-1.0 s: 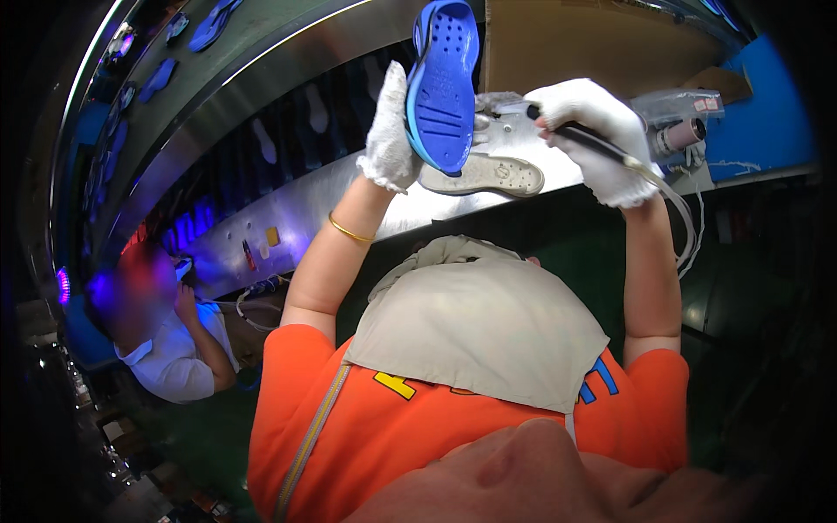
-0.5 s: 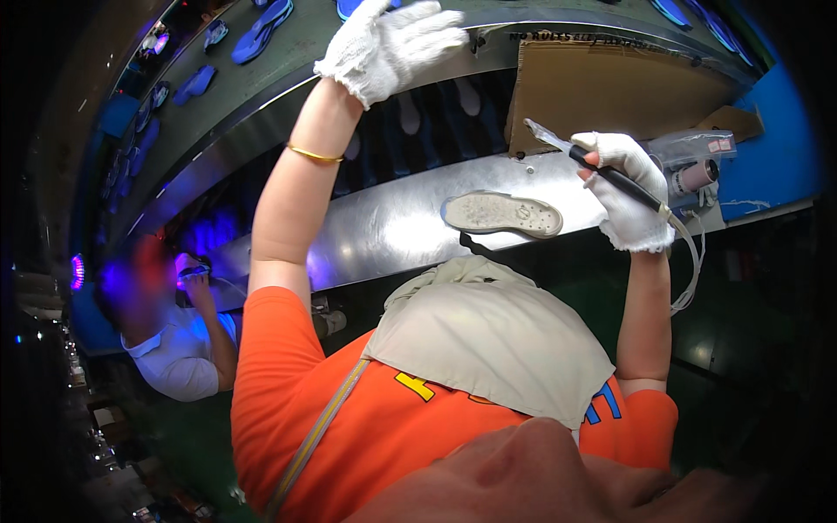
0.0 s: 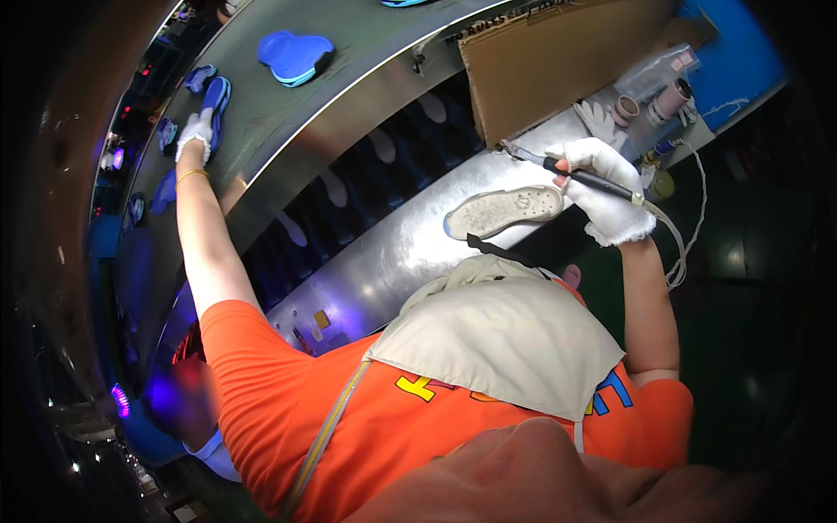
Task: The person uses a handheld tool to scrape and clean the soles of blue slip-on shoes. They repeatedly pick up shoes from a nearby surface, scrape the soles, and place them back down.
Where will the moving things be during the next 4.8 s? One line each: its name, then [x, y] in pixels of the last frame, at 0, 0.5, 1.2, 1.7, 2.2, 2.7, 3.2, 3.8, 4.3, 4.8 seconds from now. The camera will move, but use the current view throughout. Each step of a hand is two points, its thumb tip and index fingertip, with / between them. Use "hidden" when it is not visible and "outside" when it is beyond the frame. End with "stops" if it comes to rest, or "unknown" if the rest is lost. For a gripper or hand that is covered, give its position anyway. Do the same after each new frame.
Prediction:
blue shoe sole: [216, 107] [238, 103] [225, 130] [507, 225] [507, 232] [516, 258] [487, 206] [459, 183] [482, 189] [470, 197]
black-handled brush tool with hose: [582, 177] [579, 166] [588, 174] [570, 176] [554, 222] [576, 261] [567, 245] [553, 219] [545, 225] [546, 226]
left hand: [202, 106]/[186, 110] [223, 125]/[206, 109] [207, 123]/[228, 103] [428, 192]/[495, 162] [438, 196]/[496, 178] [454, 218]/[513, 211] [413, 204]/[508, 172] [372, 195]/[477, 139] [439, 148]/[489, 153] [449, 141]/[482, 155]
right hand: [563, 179]/[564, 165] [554, 173]/[551, 160] [565, 180]/[564, 164] [545, 183]/[545, 164] [533, 229]/[535, 214] [559, 268]/[559, 255] [545, 248]/[547, 239] [535, 230]/[535, 217] [531, 244]/[527, 235] [532, 240]/[528, 231]

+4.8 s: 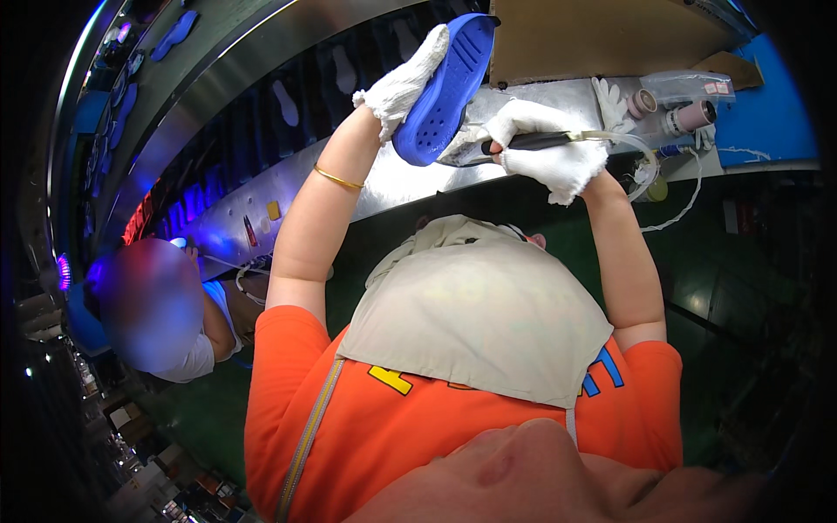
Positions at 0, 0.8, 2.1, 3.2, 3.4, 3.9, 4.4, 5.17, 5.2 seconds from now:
blue shoe sole: [447, 89] [448, 131] [455, 88] [466, 61] [483, 65] [495, 104] [491, 99] [470, 94] [469, 94]
black-handled brush tool with hose: [521, 143] [543, 135] [546, 133] [536, 166] [535, 145] [527, 140] [556, 127] [530, 130] [536, 124]
left hand: [443, 34]/[476, 66] [421, 96]/[464, 98] [381, 64]/[476, 57] [407, 44]/[487, 47] [426, 39]/[496, 52] [480, 56]/[503, 86] [462, 57]/[501, 83] [424, 80]/[481, 81] [424, 79]/[481, 79]
right hand: [502, 152]/[499, 142] [520, 139]/[525, 121] [520, 136]/[519, 120] [514, 177]/[514, 163] [519, 161]/[518, 146] [509, 153]/[509, 141] [540, 142]/[533, 130] [507, 128]/[507, 115] [516, 120]/[516, 108]

